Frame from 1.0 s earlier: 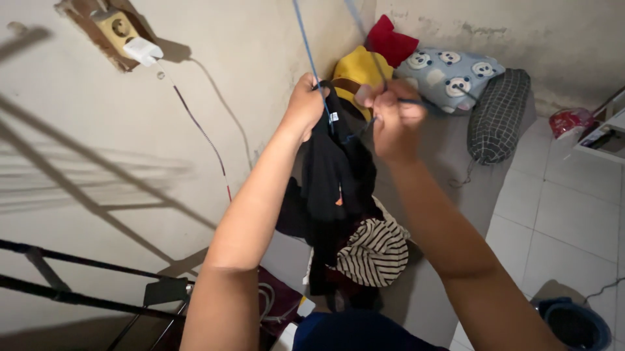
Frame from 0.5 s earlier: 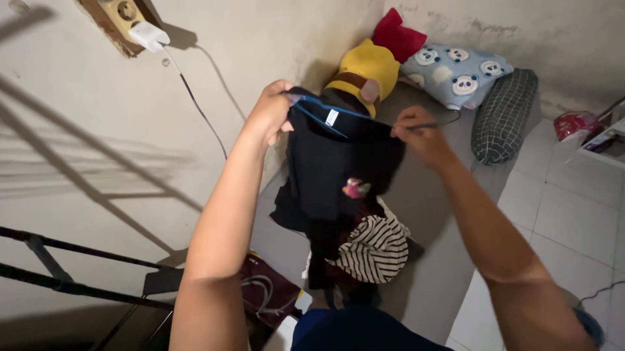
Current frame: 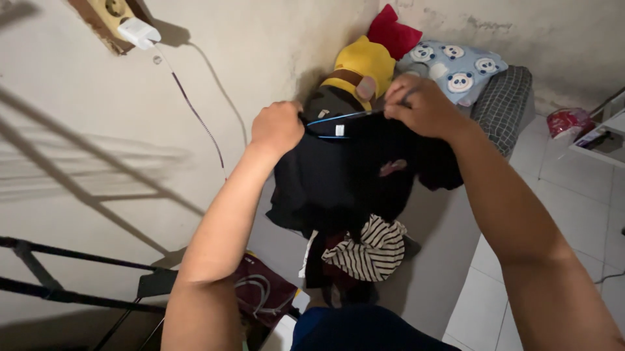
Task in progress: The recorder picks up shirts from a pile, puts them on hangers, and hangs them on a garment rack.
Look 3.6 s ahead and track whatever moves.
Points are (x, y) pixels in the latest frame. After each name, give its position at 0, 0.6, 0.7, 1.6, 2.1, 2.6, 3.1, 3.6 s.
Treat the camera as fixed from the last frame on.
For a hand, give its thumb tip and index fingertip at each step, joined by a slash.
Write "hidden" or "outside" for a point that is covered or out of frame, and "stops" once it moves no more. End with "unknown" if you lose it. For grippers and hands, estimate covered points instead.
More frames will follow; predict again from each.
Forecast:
black T-shirt with cartoon print: (347, 177) (344, 180) (344, 181) (273, 224) (206, 317) outside outside outside
blue wire hanger: (359, 117) (366, 111) (363, 109) (244, 175) (131, 315) outside hidden hidden
left hand: (292, 119)/(300, 111) (306, 129)/(303, 124) (301, 126)/(298, 122) (171, 218)/(172, 213) outside outside unknown
right hand: (389, 110)/(390, 109) (377, 104)/(376, 108) (371, 103)/(370, 106) (330, 167)/(314, 171) (237, 261)/(227, 266) outside outside unknown

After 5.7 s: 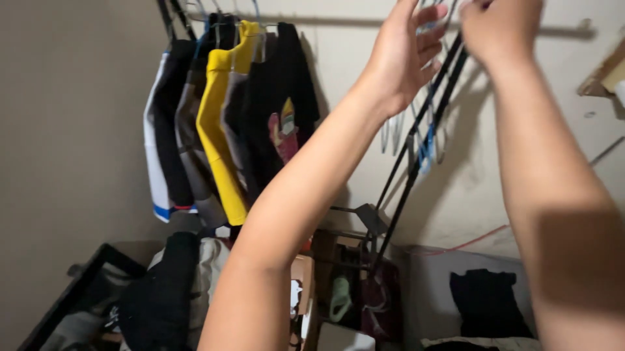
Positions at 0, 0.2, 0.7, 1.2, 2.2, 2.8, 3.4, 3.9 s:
black wire hanger: (444, 102) (437, 88) (445, 88) (491, 114) outside outside outside outside
left hand: outside/(443, 9) (419, 13)/(447, 37) (424, 16)/(458, 30) (459, 41)/(451, 9) outside outside outside outside
right hand: (470, 10)/(477, 5) (444, 35)/(451, 34) (445, 33)/(443, 36) (521, 13)/(529, 11) outside outside outside outside

